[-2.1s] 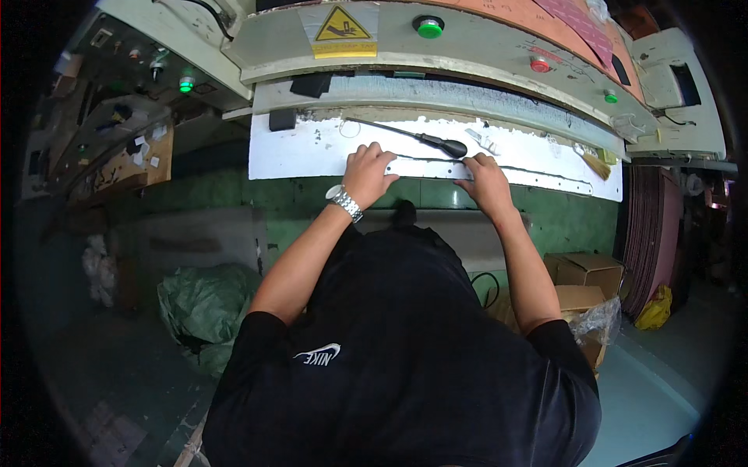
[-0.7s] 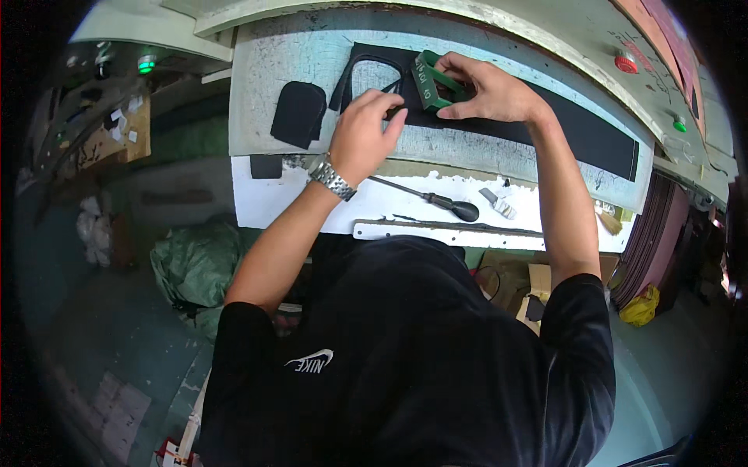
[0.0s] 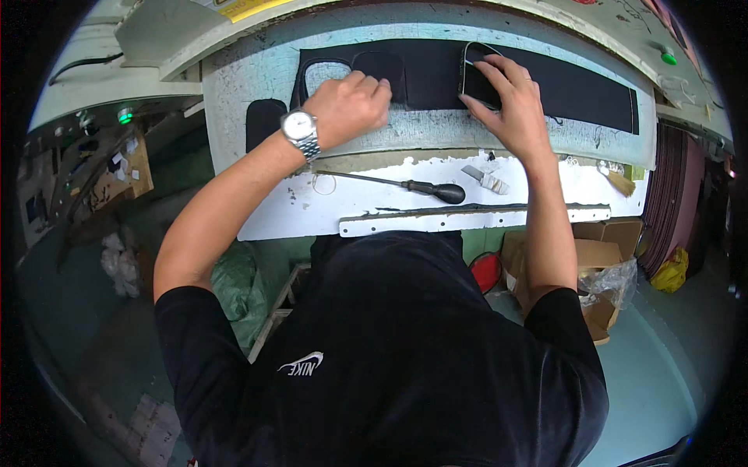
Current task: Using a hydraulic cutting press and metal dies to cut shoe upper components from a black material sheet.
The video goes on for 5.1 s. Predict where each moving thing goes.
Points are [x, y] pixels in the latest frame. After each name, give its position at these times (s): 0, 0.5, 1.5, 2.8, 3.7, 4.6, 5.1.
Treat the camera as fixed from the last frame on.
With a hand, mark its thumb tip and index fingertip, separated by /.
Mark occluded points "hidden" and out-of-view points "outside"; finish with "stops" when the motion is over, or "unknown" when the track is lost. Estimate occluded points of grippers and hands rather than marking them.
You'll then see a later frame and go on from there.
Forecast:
green metal cutting die: [480, 75] [476, 72] [476, 72] [429, 80] [427, 76] [424, 73] [433, 38]
left hand: [378, 105]/[378, 92] [378, 123]/[371, 101] [394, 107]/[407, 45] [398, 115]/[395, 84] [393, 110]/[395, 74] [387, 107]/[389, 73] [392, 110]/[391, 75]
right hand: [473, 97]/[482, 63] [452, 134]/[463, 123] [493, 106]/[485, 42] [450, 114]/[447, 69] [458, 110]/[450, 60] stops

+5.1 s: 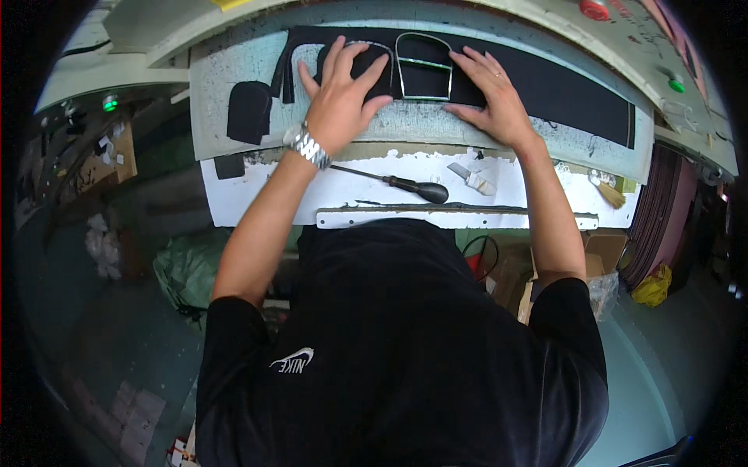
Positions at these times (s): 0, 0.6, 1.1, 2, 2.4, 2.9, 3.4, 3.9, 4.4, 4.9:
green metal cutting die: [424, 67] [424, 67] [424, 67] [424, 67] [418, 73] [410, 84] [512, 78] [509, 84] [509, 84] [478, 87]
long black material sheet: [456, 70] [456, 70] [456, 70] [456, 70] [456, 70] [456, 70] [480, 88] [488, 91] [473, 89] [473, 89]
white sliding press table with handle: [421, 188] [435, 147] [428, 144] [434, 128] [424, 199] stops
left hand: [384, 102]/[386, 67] [373, 189]/[372, 167] [366, 191]/[368, 170] [385, 189]/[377, 167] [395, 122]/[394, 107] [381, 137]/[384, 121] [434, 121]/[441, 76] [438, 115]/[451, 72] [435, 121]/[437, 90] [432, 120]/[434, 90]
right hand: [451, 105]/[451, 57] outside [457, 195]/[469, 180] [468, 190]/[477, 173] [422, 108]/[416, 62] [416, 113]/[411, 73] [513, 110]/[507, 66] [528, 128]/[531, 64] [517, 123]/[523, 77] [491, 121]/[497, 84]

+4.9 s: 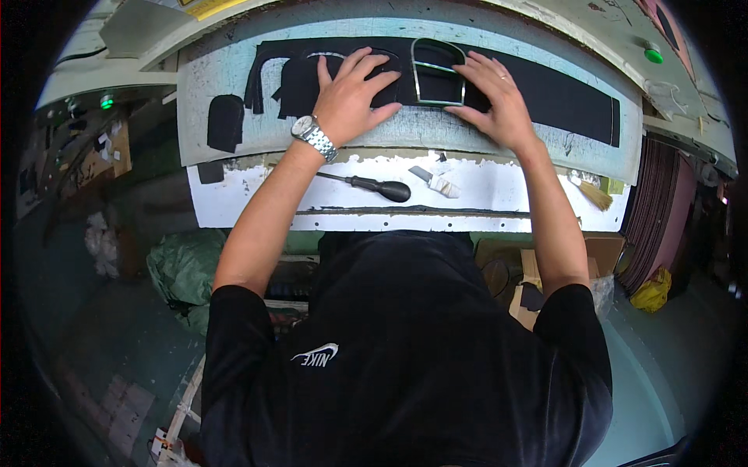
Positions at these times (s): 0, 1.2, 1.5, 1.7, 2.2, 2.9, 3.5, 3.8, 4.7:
white sliding press table with handle: [395, 193] [395, 193] [395, 193] [395, 193] [395, 193] [395, 193] [397, 155] [398, 147] [398, 136]
left hand: [393, 109]/[394, 79] [397, 112]/[402, 77] [397, 108]/[402, 72] [397, 107]/[403, 73] [393, 107]/[398, 74] [400, 120]/[401, 85] [380, 228]/[375, 209] [380, 224]/[372, 205] [382, 216]/[373, 198]
right hand: [456, 107]/[459, 67] [453, 114]/[453, 69] [454, 113]/[457, 64] [456, 111]/[458, 61] [450, 110]/[452, 65] [464, 119]/[471, 72] [641, 153]/[624, 150] [496, 213]/[504, 202] [473, 220]/[496, 206]

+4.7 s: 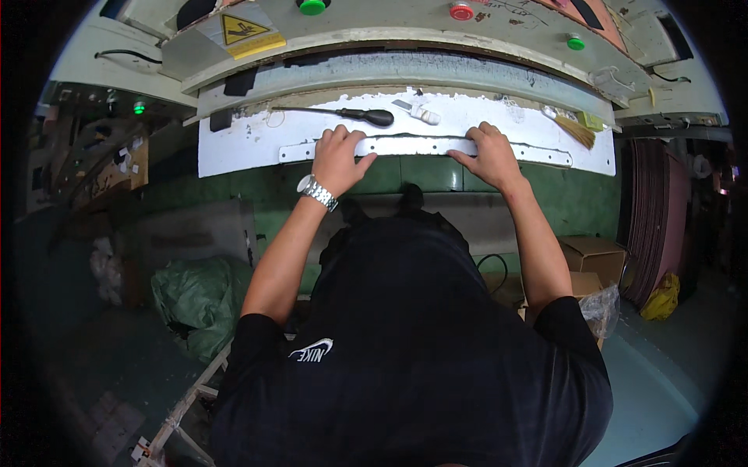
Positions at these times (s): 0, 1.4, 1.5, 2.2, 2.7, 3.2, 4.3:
green metal cutting die: hidden [399, 57] [398, 57] [393, 57] [468, 54] [468, 54] [440, 59]
long black material sheet: [410, 72] [410, 72] [410, 72] [410, 72] [426, 72] [430, 67] [419, 61]
white sliding press table with handle: [386, 125] [394, 176] stops
left hand: [371, 159]/[363, 142] [380, 91]/[382, 78] [378, 91]/[381, 79] [370, 91]/[372, 81] [416, 81]/[418, 50] [417, 78]/[421, 48] [421, 80]/[416, 58]
right hand: [453, 156]/[471, 144] [407, 66]/[399, 50] [405, 65]/[397, 50] [399, 67]/[395, 45] [489, 76]/[474, 33] [512, 83]/[496, 37] [454, 77]/[452, 49]

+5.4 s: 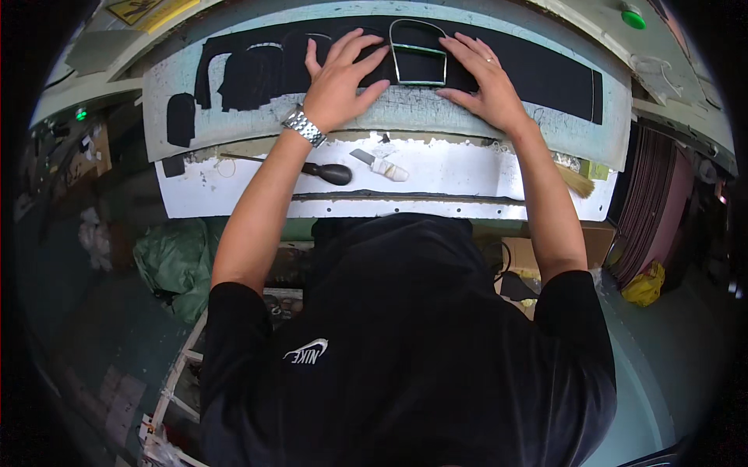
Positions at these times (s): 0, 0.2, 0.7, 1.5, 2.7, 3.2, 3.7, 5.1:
green metal cutting die: [418, 54] [424, 54] [423, 54] [418, 53] [455, 31] [455, 31] [455, 31] [413, 56]
white sliding press table with handle: [355, 177] [355, 177] [355, 177] [355, 177] [355, 177] [376, 125] [374, 105] [371, 178]
right hand: [443, 92]/[441, 42] [446, 93]/[449, 38] [444, 88]/[445, 42] [440, 87]/[440, 40] [450, 92]/[452, 44] [659, 73]/[637, 68] [479, 169]/[489, 156] [423, 87]/[410, 43]

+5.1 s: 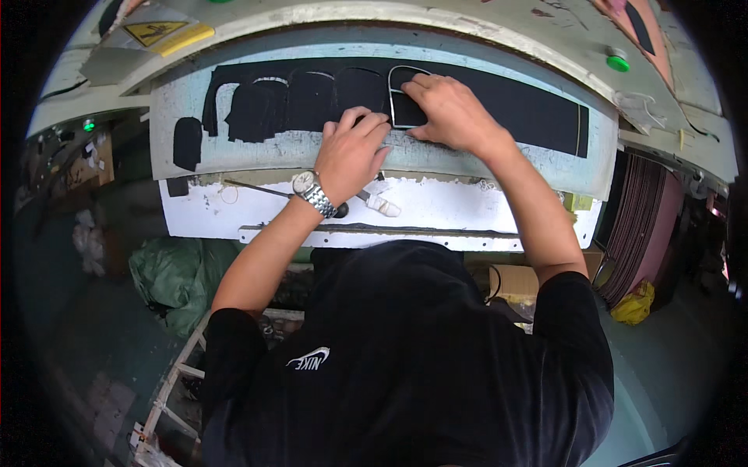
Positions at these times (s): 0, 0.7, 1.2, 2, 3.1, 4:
green metal cutting die: [410, 98] [492, 97] [489, 97] [466, 99] stops
long black material sheet: [382, 93] [426, 92] [438, 91] [419, 89] stops
left hand: [384, 148]/[387, 126] [427, 131]/[434, 89] [428, 118]/[444, 80] [430, 128]/[432, 102] [428, 127]/[434, 93] [429, 125]/[435, 93]
right hand: [418, 127]/[408, 84] [489, 129]/[495, 84] [533, 138]/[541, 86] [479, 134]/[485, 96] [480, 135]/[486, 91] [486, 138]/[491, 90]

